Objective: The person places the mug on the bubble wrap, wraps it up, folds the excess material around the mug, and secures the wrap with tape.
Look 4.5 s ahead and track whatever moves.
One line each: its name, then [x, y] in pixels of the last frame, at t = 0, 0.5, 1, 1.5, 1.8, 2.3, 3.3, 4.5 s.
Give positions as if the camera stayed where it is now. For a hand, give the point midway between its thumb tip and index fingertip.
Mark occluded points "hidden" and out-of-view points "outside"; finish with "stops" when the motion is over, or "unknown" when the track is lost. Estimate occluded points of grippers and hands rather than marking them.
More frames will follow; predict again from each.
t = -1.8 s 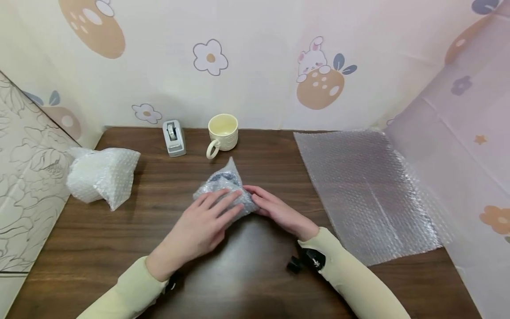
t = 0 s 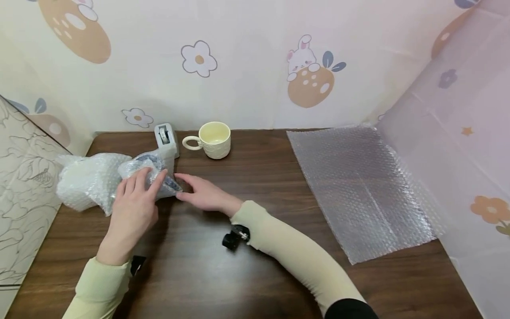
bubble-wrapped blue cup: [152, 175] [148, 176] [149, 174] [149, 175] [149, 174] [149, 175] [151, 179] [143, 207]
bubble wrap sheet: [363, 189] [363, 189] [361, 188] [347, 191] [329, 199] [301, 215] [260, 234] [263, 235]
left hand: [163, 187] [173, 188] [174, 187] [174, 188] [174, 187] [175, 187] [160, 192] [165, 183]
right hand: [182, 183] [279, 161] [344, 175] [333, 193] [322, 207] [297, 236] [266, 252] [287, 225]

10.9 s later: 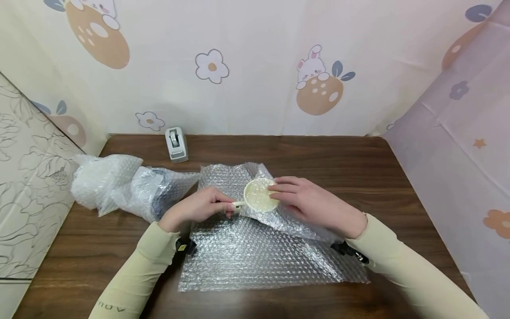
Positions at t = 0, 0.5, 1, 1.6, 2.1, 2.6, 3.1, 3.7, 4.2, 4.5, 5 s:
pale yellow mug: [261, 198] [260, 197] [264, 203] [267, 208] [271, 204] [269, 203] [271, 201] stops
left hand: [242, 211] [242, 211] [242, 212] [246, 213] [250, 209] [250, 209] [253, 211] [253, 202] [231, 183] [227, 181] [226, 180]
right hand: [284, 203] [281, 204] [291, 177] [304, 167] [322, 167] [284, 202] [279, 215] [287, 220] [286, 216] stops

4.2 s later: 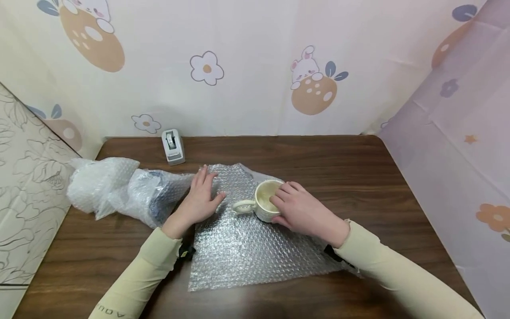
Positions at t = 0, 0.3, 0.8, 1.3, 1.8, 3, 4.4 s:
left hand: [228, 183] [224, 182] [223, 180] [234, 176] [257, 193] [269, 191] [264, 210]
right hand: [282, 216] [284, 215] [283, 213] [276, 215] [274, 214] [273, 211] [278, 206]

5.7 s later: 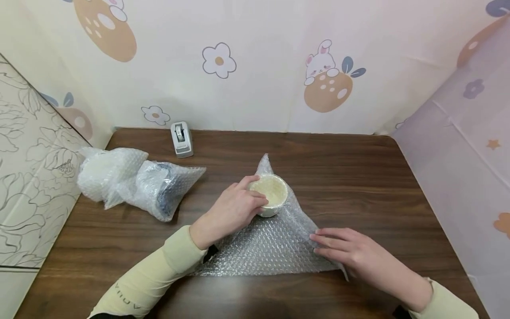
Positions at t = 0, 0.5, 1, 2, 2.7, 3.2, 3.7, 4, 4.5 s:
bubble wrap sheet: [269, 230] [268, 230] [268, 229] [261, 229] [264, 230] [261, 227] [256, 222] stops
left hand: [272, 209] [274, 212] [273, 214] [279, 209] [281, 211] [283, 214] [273, 215] [275, 216] [277, 217]
right hand: [333, 252] [330, 254] [329, 253] [303, 242] [304, 243] [305, 227] [290, 201] [288, 194] [284, 200]

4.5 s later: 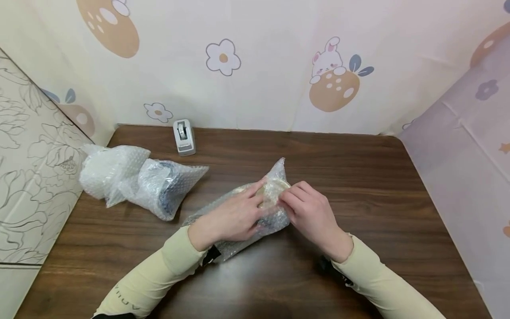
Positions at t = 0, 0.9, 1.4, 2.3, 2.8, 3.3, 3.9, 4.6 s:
bubble wrap sheet: [261, 221] [251, 224] [248, 224] [266, 212] [267, 209] [268, 211] [267, 211] [263, 208]
left hand: [280, 219] [250, 200] [212, 225] [239, 213] [254, 196] [269, 204] [276, 228] [273, 224]
right hand: [288, 202] [290, 212] [289, 211] [289, 210] [289, 212] [284, 213] [294, 209] [286, 213]

